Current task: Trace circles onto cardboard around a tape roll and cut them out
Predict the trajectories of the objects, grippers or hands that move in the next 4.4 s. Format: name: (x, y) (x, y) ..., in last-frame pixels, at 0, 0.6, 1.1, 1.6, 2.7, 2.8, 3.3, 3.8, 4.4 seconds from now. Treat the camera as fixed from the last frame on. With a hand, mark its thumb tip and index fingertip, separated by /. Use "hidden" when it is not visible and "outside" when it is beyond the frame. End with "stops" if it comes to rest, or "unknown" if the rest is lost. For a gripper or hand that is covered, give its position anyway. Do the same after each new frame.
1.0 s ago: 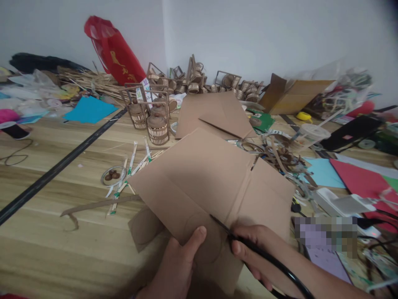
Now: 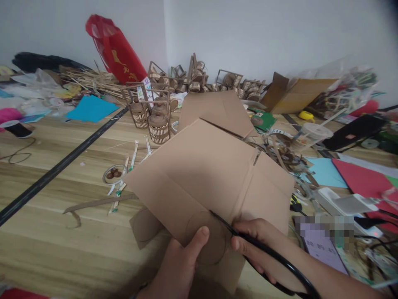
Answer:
black scissors: (248, 242) (251, 247) (251, 246) (251, 246) (251, 245) (251, 246) (255, 252) (253, 251) (254, 254)
large flattened cardboard box: (210, 183) (212, 181) (212, 184) (213, 182) (214, 181) (214, 181) (213, 179) (215, 179) (218, 179)
left hand: (204, 226)/(206, 222) (200, 219)/(195, 215) (203, 223)/(201, 219) (200, 220)/(200, 221) unknown
right hand: (223, 239)/(242, 255) (233, 249)/(252, 262) (226, 252)/(252, 262) (230, 256)/(255, 265) (227, 260)/(257, 264) (228, 261)/(259, 263) (246, 265)/(252, 251) (230, 267)/(248, 249) (224, 269)/(256, 255)

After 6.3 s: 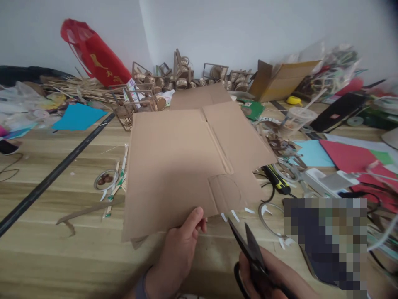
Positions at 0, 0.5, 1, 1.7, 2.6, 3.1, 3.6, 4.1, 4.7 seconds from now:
black scissors: hidden hidden (249, 272) (281, 250) (229, 248) (221, 238) stops
large flattened cardboard box: (190, 166) (185, 167) (180, 168) (185, 173) (185, 169) (190, 164) (188, 164) (191, 165) (192, 167)

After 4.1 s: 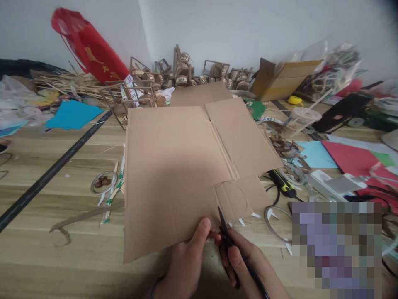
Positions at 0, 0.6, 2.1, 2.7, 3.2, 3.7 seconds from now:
black scissors: (229, 244) (229, 246) (235, 247) stops
large flattened cardboard box: (195, 168) (196, 170) (201, 174) (201, 171) (200, 169) (204, 172)
left hand: (205, 216)/(216, 238) (203, 217)/(218, 240) (203, 219)/(213, 259) (206, 220)/(213, 260) (207, 221)/(212, 266) (205, 219)/(215, 262)
right hand: (227, 245)/(212, 249) (223, 243)/(220, 263) (223, 239)/(219, 260) (226, 237)/(218, 256) (234, 237)/(219, 252) (227, 239)/(220, 259)

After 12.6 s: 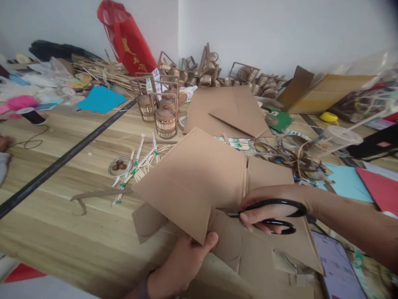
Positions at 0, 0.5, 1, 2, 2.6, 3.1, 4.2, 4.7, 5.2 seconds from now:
black scissors: (258, 214) (254, 220) (246, 220) (241, 219) (243, 219) (242, 228) (242, 239) (239, 239) (257, 232)
large flattened cardboard box: (218, 189) (218, 187) (219, 188) (222, 189) (222, 192) (223, 190) (226, 194) stops
small cardboard cutout with traced circle: (224, 238) (223, 239) (220, 239) (215, 239) (214, 239) (211, 247) (209, 251) (200, 265) (199, 275)
right hand: (238, 218)/(255, 231) (230, 217)/(246, 231) (216, 218)/(240, 229) (213, 225)/(239, 231) (211, 218)/(241, 233) (213, 238)/(237, 237) (209, 231)/(238, 248) (210, 244)/(238, 243) (231, 238)/(240, 226)

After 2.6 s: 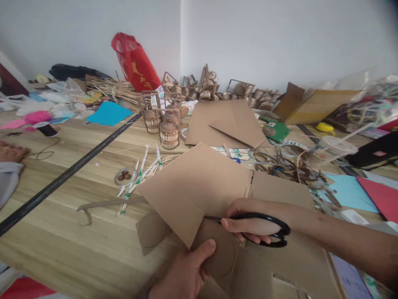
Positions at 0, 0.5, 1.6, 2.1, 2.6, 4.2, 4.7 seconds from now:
black scissors: (244, 225) (244, 235) (244, 245) (242, 246) (260, 241) (251, 204) (251, 204)
small cardboard cutout with traced circle: (218, 249) (215, 258) (213, 263) (205, 277) (204, 289) hidden (199, 249)
flat rectangular cardboard piece: (237, 125) (237, 125) (237, 125) (237, 125) (237, 125) (231, 127) (207, 186)
left hand: (215, 238)/(218, 223) (213, 246)/(219, 233) (210, 245)/(208, 228) (207, 261)/(207, 241) (204, 271)/(201, 270) unknown
right hand: (214, 226)/(244, 242) (217, 247)/(241, 248) (213, 239)/(242, 258) (215, 253)/(242, 254) (235, 248)/(244, 236) (240, 147)/(246, 141) (218, 228)/(219, 211)

